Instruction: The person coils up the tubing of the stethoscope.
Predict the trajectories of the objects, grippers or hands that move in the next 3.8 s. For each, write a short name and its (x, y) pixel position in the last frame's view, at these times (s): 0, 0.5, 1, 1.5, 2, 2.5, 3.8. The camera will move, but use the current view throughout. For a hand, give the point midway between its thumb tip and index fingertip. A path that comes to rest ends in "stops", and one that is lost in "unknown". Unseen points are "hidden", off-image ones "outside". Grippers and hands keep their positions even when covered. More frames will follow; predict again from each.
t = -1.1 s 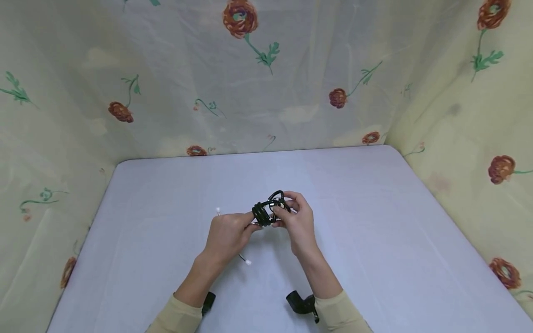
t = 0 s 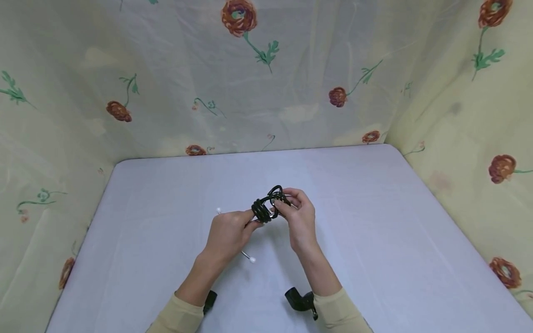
black stethoscope: (264, 209) (265, 210) (265, 211) (266, 213) (265, 214) (264, 220) (257, 225)
left hand: (271, 219) (272, 218) (272, 220) (269, 223) (268, 224) (265, 228) (260, 233)
right hand: (287, 194) (286, 196) (286, 197) (286, 199) (289, 202) (300, 209) (290, 217)

